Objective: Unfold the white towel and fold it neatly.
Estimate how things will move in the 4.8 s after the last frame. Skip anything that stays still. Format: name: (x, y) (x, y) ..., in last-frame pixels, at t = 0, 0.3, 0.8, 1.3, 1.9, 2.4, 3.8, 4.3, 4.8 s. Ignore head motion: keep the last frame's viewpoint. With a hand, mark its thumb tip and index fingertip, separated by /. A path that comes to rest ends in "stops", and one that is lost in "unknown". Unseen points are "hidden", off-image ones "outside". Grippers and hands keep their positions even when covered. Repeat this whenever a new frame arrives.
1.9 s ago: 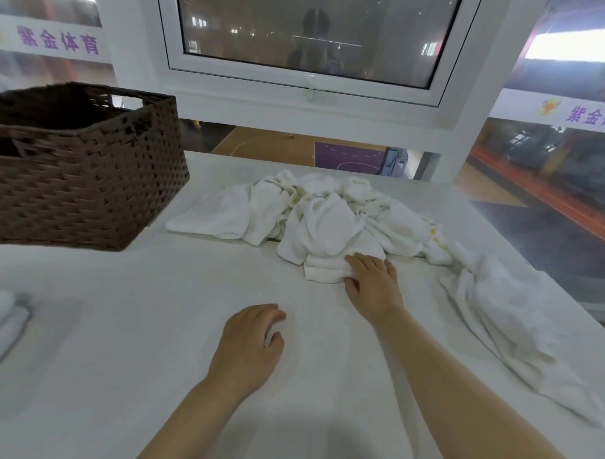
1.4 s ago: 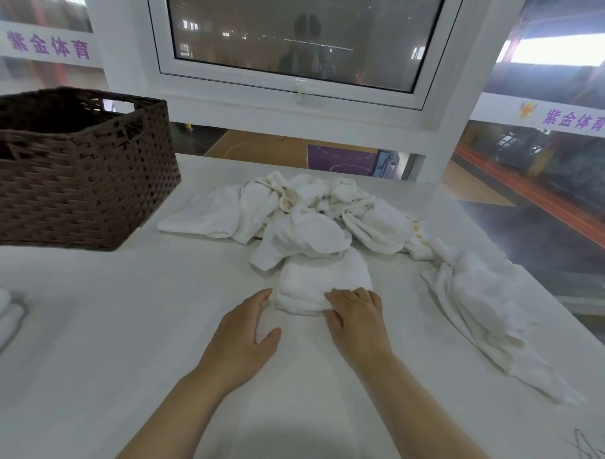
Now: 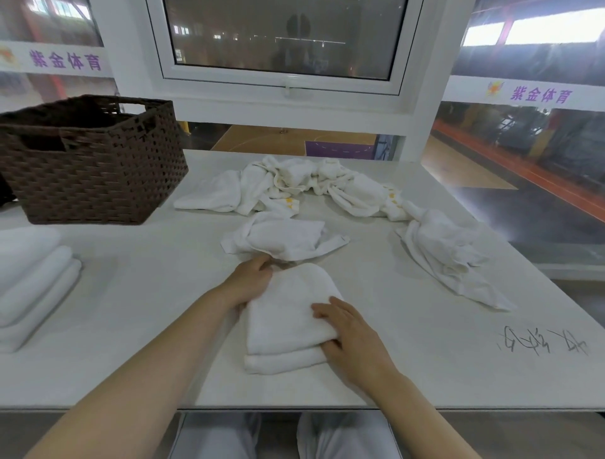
thick folded white towel: (291, 317) (296, 307) (295, 302) (267, 297) (177, 292) (37, 206) (32, 249) outside outside
left hand: (269, 269)/(278, 259) (287, 321)/(284, 284) (269, 345)/(278, 326) (217, 335)/(231, 304) (75, 335)/(82, 317) outside outside (92, 257)/(105, 239) (263, 277)/(272, 257)
right hand: (324, 332)/(311, 311) (317, 327)/(304, 303) (317, 334)/(312, 312) (285, 344)/(268, 303) (155, 329)/(152, 306) outside (1, 249)/(34, 225) (248, 281)/(246, 249) (321, 283)/(323, 256)

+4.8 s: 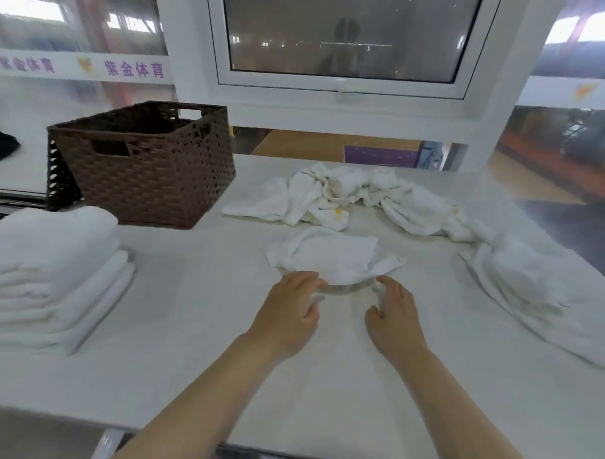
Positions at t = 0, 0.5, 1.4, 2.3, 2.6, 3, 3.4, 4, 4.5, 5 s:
white towel with gold lettering: (333, 256) (329, 253) (305, 246) (321, 258) (336, 263) (333, 264) (333, 277) (343, 268) (375, 296) (354, 292)
left hand: (313, 301)/(323, 278) (322, 291)/(327, 272) (315, 259)/(318, 261) (314, 255)/(316, 258) (310, 264)/(302, 265) (290, 235)/(291, 236) (312, 246)/(289, 225) (337, 271)/(305, 229) (344, 313)/(375, 307) (340, 287)/(340, 279)
right hand: (375, 311)/(378, 280) (385, 272)/(378, 262) (352, 274)/(339, 266) (319, 274)/(315, 259) (377, 249)/(368, 244) (366, 251)/(363, 249) (359, 256)/(351, 251) (374, 245)/(376, 236) (411, 298)/(399, 294) (384, 283)/(376, 279)

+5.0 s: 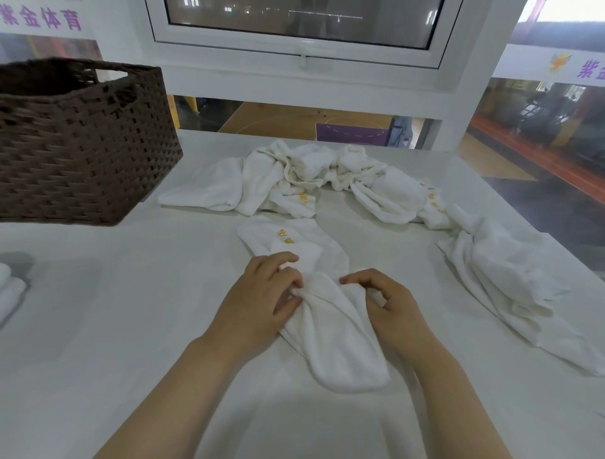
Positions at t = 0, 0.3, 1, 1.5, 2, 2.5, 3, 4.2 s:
white towel with gold lettering: (317, 303) (318, 303) (311, 324) (314, 324) (315, 329) (316, 334) (315, 343) (273, 275)
left hand: (300, 298)/(299, 288) (278, 306)/(291, 290) (271, 272)/(265, 261) (314, 293)/(325, 263) (311, 294)/(327, 272) (313, 306)/(337, 280) (323, 291)/(335, 261) (109, 11)/(97, 38)
right hand: (354, 291)/(344, 287) (364, 287)/(350, 284) (385, 279)/(381, 264) (343, 277)/(337, 271) (340, 278)/(331, 276) (346, 272)/(348, 278) (336, 274)/(337, 262) (462, 286)/(473, 274)

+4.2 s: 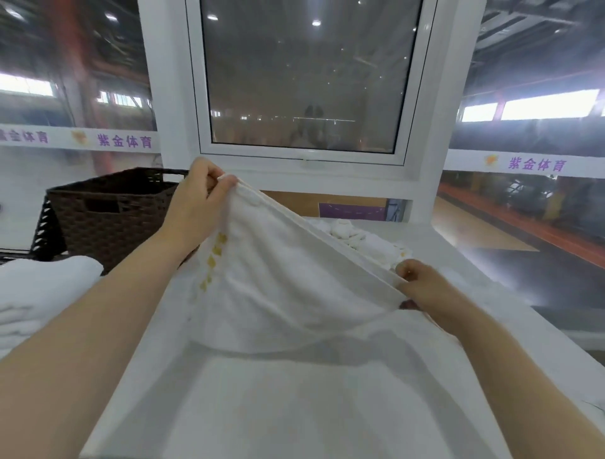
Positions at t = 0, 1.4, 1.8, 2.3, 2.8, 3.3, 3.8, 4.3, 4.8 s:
white towel with gold lettering: (288, 279) (324, 296) (326, 297) (289, 281) (299, 287) (297, 332) (293, 357) (296, 362) (305, 366)
left hand: (233, 173)/(225, 179) (218, 207)/(238, 187) (202, 212)/(203, 204) (191, 170)/(207, 170) (211, 182)/(209, 190) (206, 314)/(199, 323) (217, 306)/(220, 315) (229, 302)/(233, 309) (226, 347)/(231, 314)
right hand: (397, 292)/(398, 282) (434, 148)/(457, 171) (427, 141)/(439, 166) (402, 178)/(407, 178) (390, 180)/(388, 188) (401, 321)/(409, 328) (374, 306)/(373, 317) (381, 328)/(377, 340) (387, 355)/(389, 361)

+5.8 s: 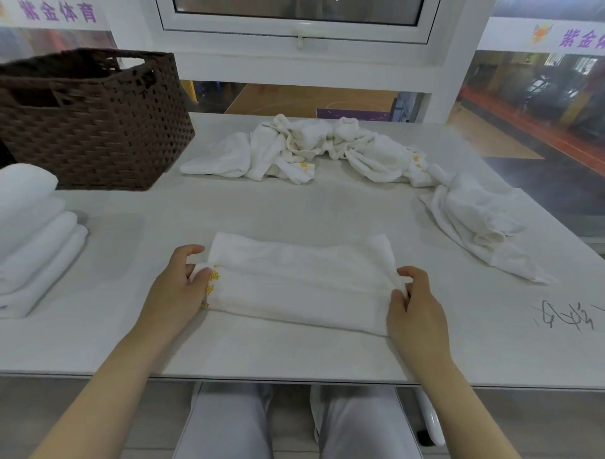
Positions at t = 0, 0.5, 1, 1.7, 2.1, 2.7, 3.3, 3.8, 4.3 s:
white towel with gold lettering: (301, 284) (299, 286) (303, 287) (297, 288) (304, 289) (294, 286) (278, 275) (245, 276) (242, 278)
left hand: (205, 270)/(207, 247) (220, 228)/(215, 230) (229, 240)/(223, 208) (246, 269)/(235, 238) (243, 274)/(237, 258) (386, 355)/(389, 344) (326, 262)/(322, 256) (189, 291)/(188, 283) (178, 294)/(180, 288)
right hand: (401, 293)/(398, 272) (379, 250)/(390, 272) (388, 264)/(402, 232) (351, 279)/(369, 252) (410, 293)/(405, 274) (381, 257)/(392, 271) (330, 184)/(336, 180) (216, 216)/(212, 213) (212, 210)/(219, 212)

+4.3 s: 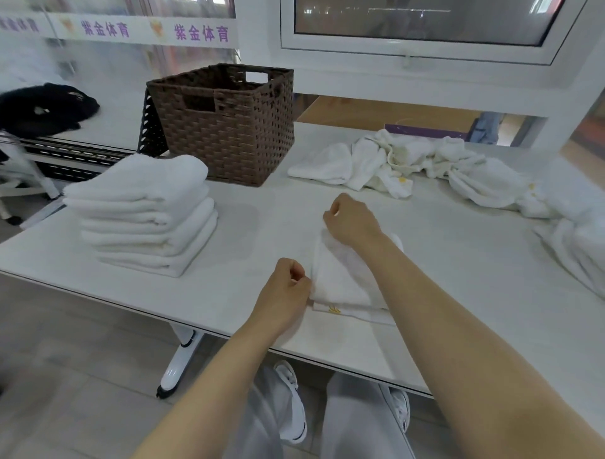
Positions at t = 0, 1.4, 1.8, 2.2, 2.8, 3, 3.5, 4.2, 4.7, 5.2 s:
white towel with gold lettering: (350, 279) (284, 268) (240, 252) stops
crumpled white towel: (579, 248) (579, 248) (579, 248) (579, 248) (579, 248) outside (595, 257) (520, 266) stops
left hand: (304, 283)/(306, 277) (277, 260)/(284, 253) (241, 266)/(243, 257) (257, 259)/(260, 247) (400, 293)/(408, 277) (419, 292)/(428, 276) (416, 287)/(426, 273) (427, 301)/(426, 284) (428, 314)/(437, 302) (437, 315)/(438, 311)
right hand: (331, 213)/(335, 215) (294, 269)/(299, 246) (254, 254)/(260, 234) (315, 265)/(316, 243) (567, 308)/(572, 290) outside (536, 305)/(530, 293) (515, 316)/(510, 276) (576, 308)/(566, 302) (538, 309)/(549, 282)

